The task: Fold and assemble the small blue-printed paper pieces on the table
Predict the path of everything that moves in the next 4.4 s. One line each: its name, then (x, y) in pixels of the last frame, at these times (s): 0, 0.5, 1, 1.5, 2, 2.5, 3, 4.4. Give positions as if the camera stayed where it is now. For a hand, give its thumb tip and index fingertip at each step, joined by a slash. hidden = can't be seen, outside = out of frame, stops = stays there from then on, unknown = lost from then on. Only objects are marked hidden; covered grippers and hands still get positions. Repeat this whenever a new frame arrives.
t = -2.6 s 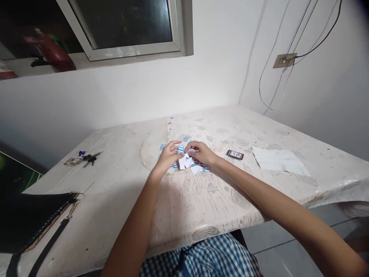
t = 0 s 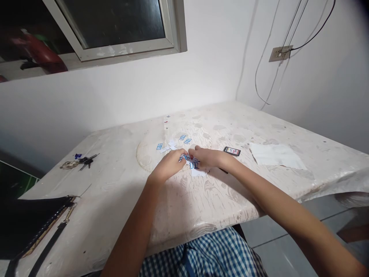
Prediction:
pile of blue-printed paper pieces: (189, 161) (185, 159) (182, 157) (185, 158) (185, 161) (181, 160) (180, 161) (179, 157)
left hand: (184, 159)/(191, 158) (183, 155)/(183, 143) (182, 157)/(177, 143) (187, 158)/(181, 146) (188, 163)/(190, 149) (169, 152)/(169, 143) (181, 171)/(182, 155) (177, 163)/(177, 165)
right hand: (200, 166)/(192, 160) (193, 178)/(188, 162) (192, 177)/(191, 162) (192, 175)/(192, 163) (192, 173)/(192, 169) (191, 154)/(181, 148) (190, 169)/(177, 157) (184, 159)/(183, 163)

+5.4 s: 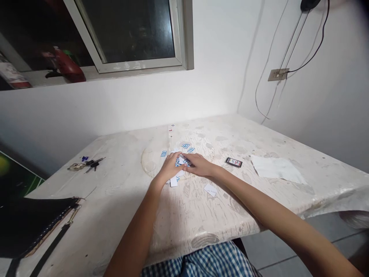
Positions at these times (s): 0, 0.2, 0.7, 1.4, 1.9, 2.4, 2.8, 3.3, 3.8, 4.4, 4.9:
left hand: (184, 164)/(183, 153) (182, 162)/(182, 152) (166, 154)/(167, 144) (181, 161)/(181, 154) (178, 157)/(181, 150) (177, 176)/(177, 167) (173, 176)/(175, 175) (178, 175)/(177, 174) (172, 171)/(175, 172) (170, 145)/(173, 141) (171, 159)/(169, 151)
right hand: (184, 169)/(180, 155) (184, 163)/(180, 153) (193, 147)/(190, 144) (193, 151)/(187, 148) (190, 156)/(186, 148) (185, 161)/(183, 153) unknown

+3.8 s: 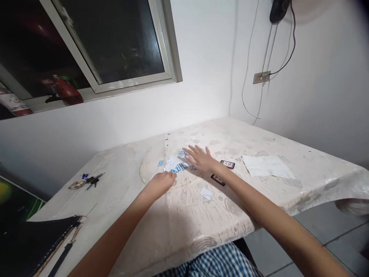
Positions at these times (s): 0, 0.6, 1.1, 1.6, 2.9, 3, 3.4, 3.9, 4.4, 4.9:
left hand: (169, 180)/(172, 181) (166, 155)/(168, 151) (168, 168)/(166, 161) (175, 172)/(176, 162) (168, 160)/(163, 149) (165, 159)/(163, 149) (166, 160)/(166, 151) (178, 171)/(178, 161) (173, 171)/(177, 167) (175, 171)/(175, 165)
right hand: (186, 158)/(183, 149) (191, 169)/(186, 163) (193, 167)/(187, 162) (177, 173)/(176, 162) (180, 151)/(175, 149) (182, 149)/(175, 149) (178, 160)/(175, 156) (182, 169)/(178, 164) (184, 170)/(179, 169) (184, 173)/(181, 168)

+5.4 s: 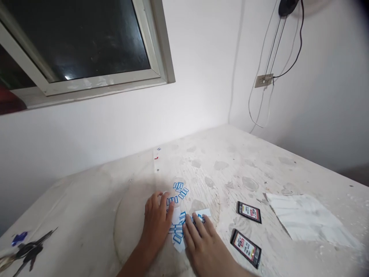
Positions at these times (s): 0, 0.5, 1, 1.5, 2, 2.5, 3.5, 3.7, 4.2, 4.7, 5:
pile of blue-printed paper pieces: (179, 222) (178, 224) (174, 230) (178, 276) outside outside hidden hidden hidden hidden hidden
small stack of blue-printed paper pieces: hidden hidden hidden hidden hidden hidden (151, 248) (153, 249) (162, 259) (161, 257) (167, 264)
left hand: (172, 203)/(170, 194) (175, 194)/(180, 196) (161, 205)/(166, 201) (172, 240)/(181, 236) (171, 258)/(182, 241) (170, 251)/(177, 236) (151, 244)/(144, 228) (154, 245)/(148, 228) (165, 246)/(160, 232) (163, 250)/(161, 233) (172, 273)/(176, 250)
right hand: (184, 243)/(182, 226) (182, 240)/(179, 229) (188, 254)/(182, 233) (190, 255)/(190, 246) (195, 258)/(182, 250) (186, 246)/(185, 249) (181, 245)/(179, 236) (180, 237)/(183, 238) (184, 229)/(178, 229) (190, 227)/(180, 230) (183, 233)/(177, 223)

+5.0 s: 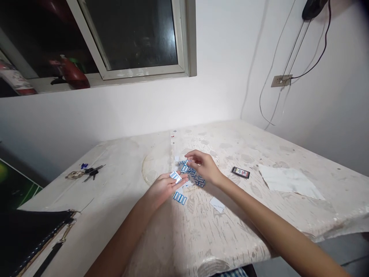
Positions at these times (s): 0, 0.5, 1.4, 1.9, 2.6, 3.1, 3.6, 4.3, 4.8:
small stack of blue-printed paper pieces: (176, 177) (185, 184) (173, 169) (165, 167) (169, 171) (181, 177) (181, 176) (185, 179) (166, 169)
left hand: (178, 182)/(182, 172) (190, 188)/(191, 182) (177, 173)/(178, 172) (171, 170)/(169, 172) (173, 175)/(172, 173) (180, 176)/(183, 178) (183, 181)/(183, 179) (186, 174)/(191, 185) (169, 168)/(171, 173)
right hand: (188, 162)/(185, 157) (185, 173)/(180, 174) (189, 171)/(186, 166) (180, 202)/(177, 200) (182, 191)/(175, 193) (185, 179)/(179, 180) (188, 169)/(182, 164) (188, 175)/(181, 170) (188, 180)/(186, 173)

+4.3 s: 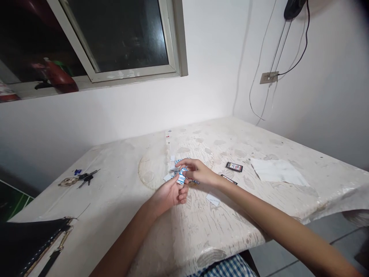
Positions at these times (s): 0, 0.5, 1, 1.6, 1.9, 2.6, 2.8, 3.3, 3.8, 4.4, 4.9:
small stack of blue-printed paper pieces: (181, 178) (162, 169) (159, 169) (161, 170) (161, 170) (174, 174) (177, 177) (179, 179) (179, 179) (181, 176) (182, 177)
left hand: (182, 173)/(187, 184) (165, 168)/(167, 173) (162, 168)/(164, 173) (163, 168)/(166, 174) (163, 168)/(166, 174) (172, 171)/(175, 181) (176, 174)/(178, 184) (178, 175)/(178, 187) (178, 173)/(180, 186) (184, 180)/(182, 187) (180, 175)/(183, 188)
right hand: (183, 174)/(177, 169) (184, 178)/(182, 172) (177, 184)/(180, 180) (178, 183)/(182, 182) (184, 184)/(182, 180) (185, 165)/(178, 168) (184, 168)/(176, 172) (187, 170)/(177, 177) (189, 171)/(178, 177) (190, 162)/(182, 164) (186, 170)/(180, 160)

